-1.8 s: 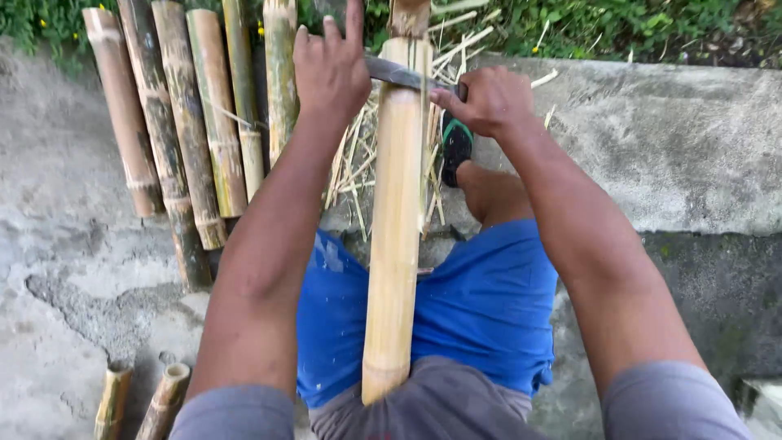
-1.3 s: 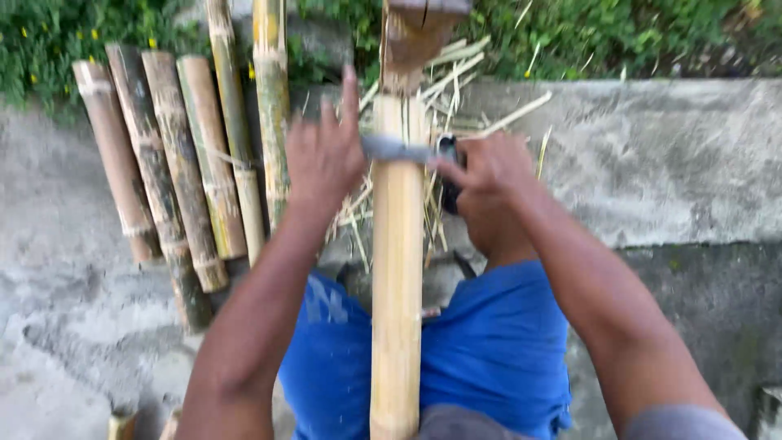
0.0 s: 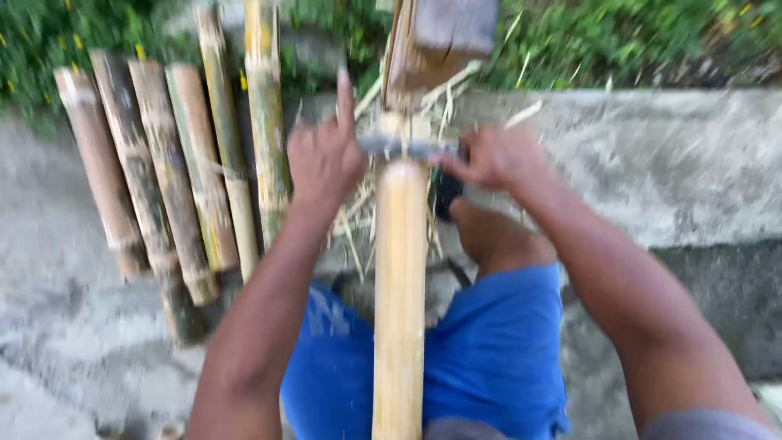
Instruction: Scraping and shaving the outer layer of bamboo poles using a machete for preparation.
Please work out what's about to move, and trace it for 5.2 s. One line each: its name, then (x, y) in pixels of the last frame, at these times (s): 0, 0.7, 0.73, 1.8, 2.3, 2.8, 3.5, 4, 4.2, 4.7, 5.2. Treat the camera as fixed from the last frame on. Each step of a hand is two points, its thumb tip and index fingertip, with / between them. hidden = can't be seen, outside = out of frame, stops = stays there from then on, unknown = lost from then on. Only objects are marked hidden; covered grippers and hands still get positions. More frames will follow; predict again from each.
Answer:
pale shaved bamboo tube: (401, 281) (401, 281) (401, 281) (419, 270) (344, 352) (372, 339) (370, 331) (379, 328) (374, 330) (380, 336) (389, 331)
machete: (409, 148) (408, 163) (407, 157) (424, 77) (465, 128) (481, 233) (456, 177) (444, 188) (413, 229) (395, 264) (401, 291)
left hand: (339, 141)/(335, 79) (349, 145)/(346, 88) (345, 141)/(344, 81) (456, 300)/(384, 237) (351, 424)/(352, 361) (361, 352)/(401, 343) (366, 381)/(380, 336) (356, 397)/(396, 364) (351, 385)/(394, 364) (345, 410)/(399, 385) (402, 410)/(370, 333)
right hand: (425, 174)/(469, 159) (430, 185)/(464, 187) (430, 180)/(465, 181) (458, 118)/(473, 140) (477, 159)/(477, 186) (494, 265)/(498, 265) (472, 208)/(485, 211) (456, 254)/(486, 243) (451, 241)/(482, 240) (465, 252)/(485, 242) (450, 303)/(489, 285)

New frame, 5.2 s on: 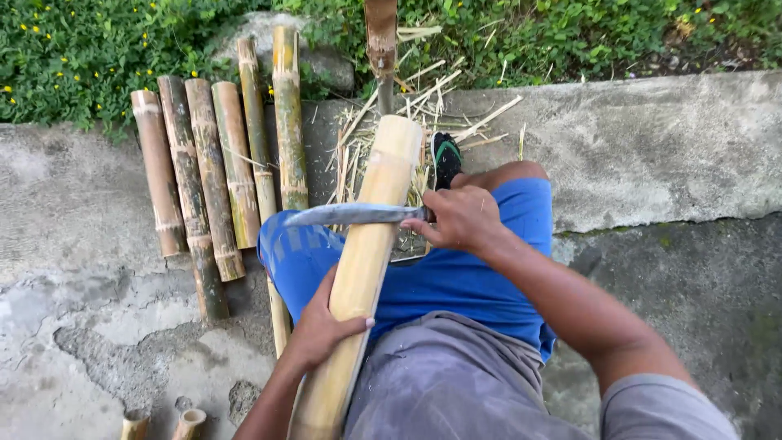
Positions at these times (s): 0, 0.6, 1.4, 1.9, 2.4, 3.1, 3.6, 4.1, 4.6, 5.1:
pale shaved bamboo tube: (362, 271) (355, 273) (360, 218) (365, 201) (362, 201) (359, 218) (354, 231) (361, 239) (359, 233) (335, 257)
machete: (364, 214) (404, 158) (450, 148) (400, 146) (346, 245) (406, 115) (365, 195) (348, 286) (381, 156) (388, 131)
left hand: (368, 325)/(342, 265) (368, 328)/(321, 262) (380, 239)/(350, 205) (376, 246)/(358, 216) (379, 302)/(353, 258) (371, 316)/(342, 263) (350, 321)/(346, 268) (340, 330)/(360, 292) (340, 321)/(365, 285) (315, 340)/(343, 304)
right hand: (405, 220)/(441, 210) (440, 178)/(461, 182) (457, 173)/(459, 176) (435, 189)/(441, 192) (388, 255)/(401, 243) (433, 143)/(449, 156) (398, 209)/(418, 208) (392, 271)/(412, 257) (410, 174)/(424, 182) (410, 161)/(420, 172)

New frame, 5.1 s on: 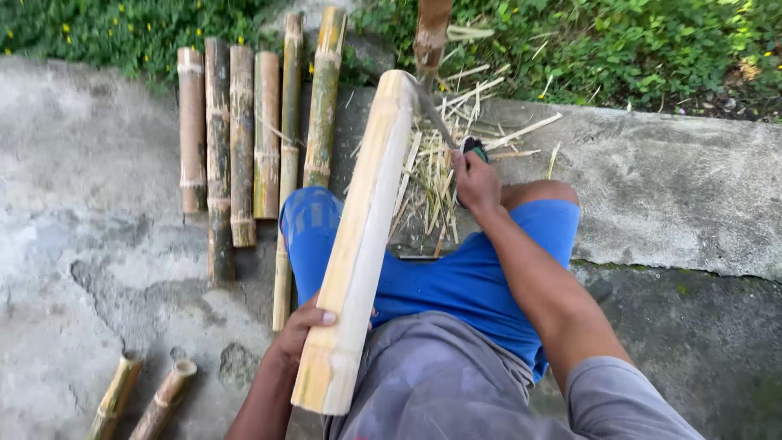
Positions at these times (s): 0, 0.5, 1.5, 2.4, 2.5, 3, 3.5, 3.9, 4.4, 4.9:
pale shaved bamboo tube: (364, 238) (357, 222) (341, 256) (352, 276) (359, 277) (356, 275) (366, 241) (370, 236) (354, 259) (346, 274)
machete: (436, 120) (380, 168) (419, 143) (408, 173) (419, 160) (474, 152) (418, 171) (381, 193) (406, 147) (465, 144)
left hand: (332, 316)/(363, 285) (365, 293)/(351, 245) (298, 331)/(348, 317) (306, 333)/(360, 328) (310, 333)/(362, 328) (305, 341)/(358, 336) (344, 265)/(375, 270) (360, 278)/(371, 252) (336, 311)/(360, 289) (310, 332)/(353, 315)
right hand: (453, 154)/(460, 167) (406, 187)/(427, 194) (445, 157)/(448, 170) (424, 204)/(434, 203) (434, 187)/(447, 193) (477, 166)/(478, 182) (441, 203)/(449, 214) (407, 216)/(427, 221) (429, 177)/(444, 193) (464, 164)/(464, 180)

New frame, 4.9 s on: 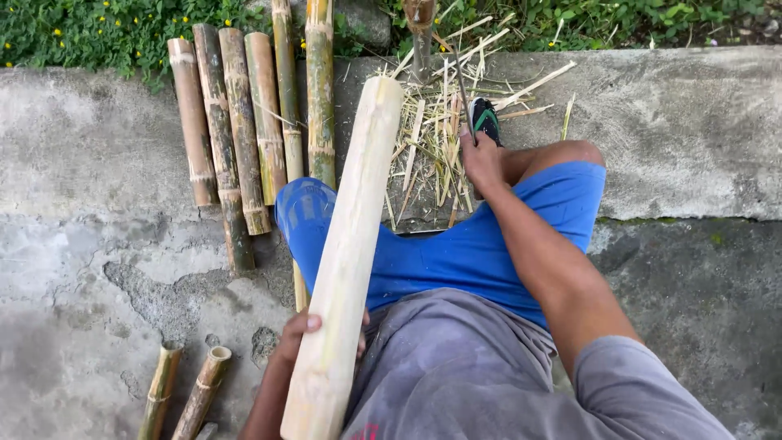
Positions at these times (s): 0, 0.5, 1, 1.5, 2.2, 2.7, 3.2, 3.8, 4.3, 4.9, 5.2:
pale shaved bamboo tube: (348, 254) (365, 216) (374, 213) (380, 209) (378, 191) (368, 177) (369, 177) (368, 185) (362, 183) (352, 177) (354, 180)
machete: (466, 104) (374, 192) (436, 112) (471, 106) (471, 112) (403, 139) (359, 146) (380, 227) (417, 64) (355, 251) (427, 60)
left hand: (315, 315)/(360, 295) (326, 254)/(379, 240) (347, 244)/(388, 242) (387, 231)/(379, 208) (385, 257)/(362, 193) (338, 303)/(349, 239) (367, 313)/(361, 255) (361, 323)/(356, 261) (335, 318)/(339, 265) (294, 328)/(301, 264) (296, 333)/(308, 266)
right hand: (466, 126)/(468, 143) (394, 198)/(408, 202) (450, 141)/(453, 159) (484, 151)/(474, 167) (484, 167)/(471, 181) (442, 178)/(443, 187) (409, 161)/(423, 163) (423, 243)/(436, 239) (454, 104)/(465, 111) (411, 254)/(420, 251) (461, 113)/(468, 118)

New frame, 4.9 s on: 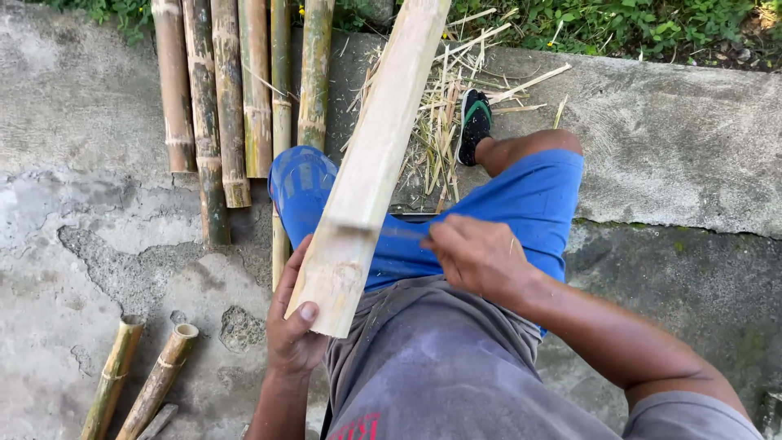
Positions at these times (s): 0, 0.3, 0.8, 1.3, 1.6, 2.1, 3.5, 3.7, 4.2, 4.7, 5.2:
pale shaved bamboo tube: (376, 153) (379, 155) (378, 164) (383, 164) (383, 166) (389, 158) stops
machete: (373, 230) (458, 40) (354, 262) (423, 110) (377, 245) (441, 87) (444, 91) (404, 207) (472, 66) (385, 262) (403, 213)
left hand: (311, 305)/(314, 240) (314, 309)/(320, 243) (301, 317)/(320, 248) (293, 316)/(336, 258) (290, 318)/(335, 262) (291, 309)/(335, 260) (303, 303)/(350, 245) (300, 300)/(346, 244) (304, 306)/(351, 246) (304, 309)/(351, 250) (306, 306)/(356, 256)
right hand: (431, 237)/(440, 234) (487, 98)/(492, 105) (443, 236)/(441, 234) (461, 153)/(468, 157) (446, 237)/(447, 232) (468, 131)/(474, 134) (467, 147)/(470, 153) (446, 226)/(446, 223) (484, 125)/(488, 133) (467, 250)/(465, 246) (462, 231)/(467, 232)

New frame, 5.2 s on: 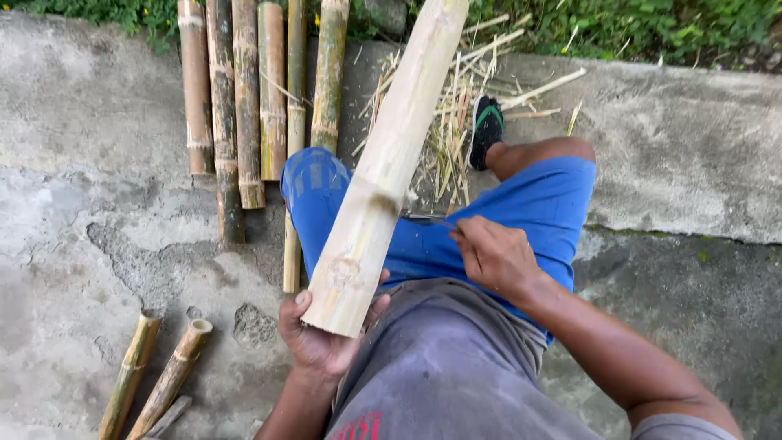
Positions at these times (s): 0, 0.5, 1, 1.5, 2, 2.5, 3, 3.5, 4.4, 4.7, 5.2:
pale shaved bamboo tube: (390, 159) (397, 149) (385, 153) (380, 160) (380, 155) (370, 156) (375, 161) (380, 168) (369, 161) (374, 170) (367, 173)
machete: (401, 210) (478, 48) (436, 59) (441, 74) (406, 188) (443, 37) (384, 245) (398, 203) (395, 169) (411, 147) (379, 231)
left hand: (298, 294)/(352, 251) (328, 304)/(348, 246) (346, 311)/(341, 250) (362, 314)/(326, 246) (363, 321)/(311, 243) (350, 319)/(307, 270) (359, 327)/(312, 282) (361, 330)/(313, 288) (354, 320)/(292, 280) (357, 322)/(292, 284) (351, 320)/(285, 286)
right hand: (458, 230)/(463, 231) (511, 107)/(517, 118) (479, 105)/(492, 112) (489, 127)/(495, 129) (464, 207)/(468, 204) (486, 83)/(499, 91) (463, 234)/(464, 228) (464, 218)/(463, 213) (453, 194)/(455, 189) (478, 189)/(476, 184) (450, 245)/(451, 239)

